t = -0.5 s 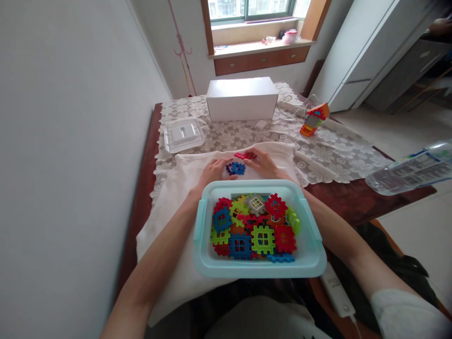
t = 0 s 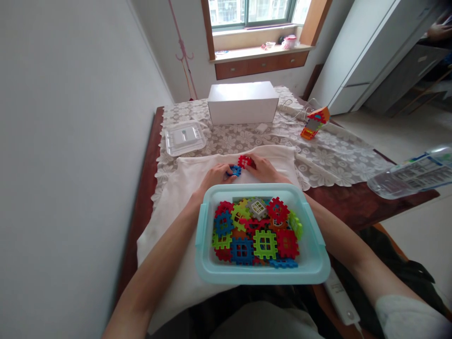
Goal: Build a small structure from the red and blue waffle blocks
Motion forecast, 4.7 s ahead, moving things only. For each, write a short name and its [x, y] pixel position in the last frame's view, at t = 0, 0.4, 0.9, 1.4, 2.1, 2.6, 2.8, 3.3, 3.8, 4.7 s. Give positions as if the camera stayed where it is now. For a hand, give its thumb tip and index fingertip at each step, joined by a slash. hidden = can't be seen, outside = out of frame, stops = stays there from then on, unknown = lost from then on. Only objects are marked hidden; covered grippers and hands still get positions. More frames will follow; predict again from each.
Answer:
red waffle block: [245, 162] [245, 166] [241, 166] [246, 170] [248, 171] [248, 172] [248, 172] [248, 172] [248, 172] [253, 169]
blue waffle block: [235, 170] [234, 172] [233, 173] [232, 169] [233, 173] [228, 162] [228, 165] [231, 168] stops
left hand: [234, 178]/[232, 179] [235, 179]/[233, 174] [236, 179]/[234, 170] [234, 171]/[233, 166] [236, 179]/[238, 170] [232, 171]/[228, 150] [232, 172]/[232, 157] [235, 178]/[235, 164] stops
right hand: [245, 165]/[240, 159] [243, 171]/[237, 162] [240, 174]/[232, 164] [243, 173]/[235, 169] [240, 177]/[238, 171] [239, 179]/[238, 169] [239, 179]/[237, 168] [241, 177]/[237, 168] [241, 178]/[237, 169] [248, 173]/[242, 167]

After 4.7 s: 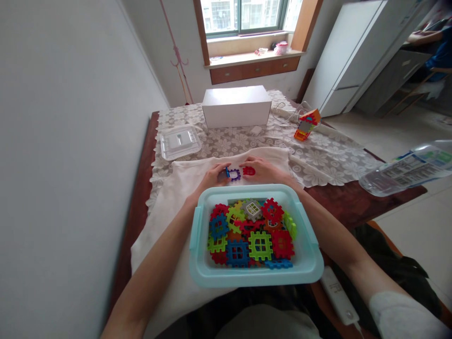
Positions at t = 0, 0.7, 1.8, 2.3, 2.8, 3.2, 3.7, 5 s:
red waffle block: [249, 171] [242, 167] [238, 169] [237, 169] [239, 172] [239, 171] hidden [230, 172]
red waffle block: [272, 211] [272, 211] [272, 211] [272, 211] [272, 211] [265, 188] [255, 158] [237, 167]
right hand: [243, 175]/[237, 170] [242, 172]/[236, 162] [237, 175]/[233, 168] [237, 176]/[233, 166] [260, 172]/[250, 171] [245, 237]/[229, 232] [252, 165]/[245, 159] [238, 165]/[244, 165]

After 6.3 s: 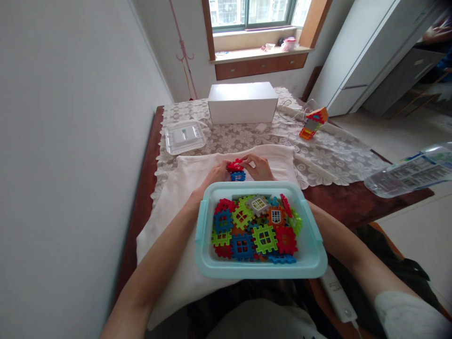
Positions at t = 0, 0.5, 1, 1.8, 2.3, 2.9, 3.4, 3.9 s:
grey window waffle block: [258, 202] [258, 202] [258, 202] [258, 202] [258, 202] [258, 202] [258, 208] [262, 150]
right hand: [240, 164]/[243, 167] [240, 166]/[242, 170] [238, 168]/[241, 172] [239, 164]/[239, 161] [236, 167]/[234, 164] [257, 154]/[254, 154] [258, 219]/[245, 214] [257, 147]/[260, 145]

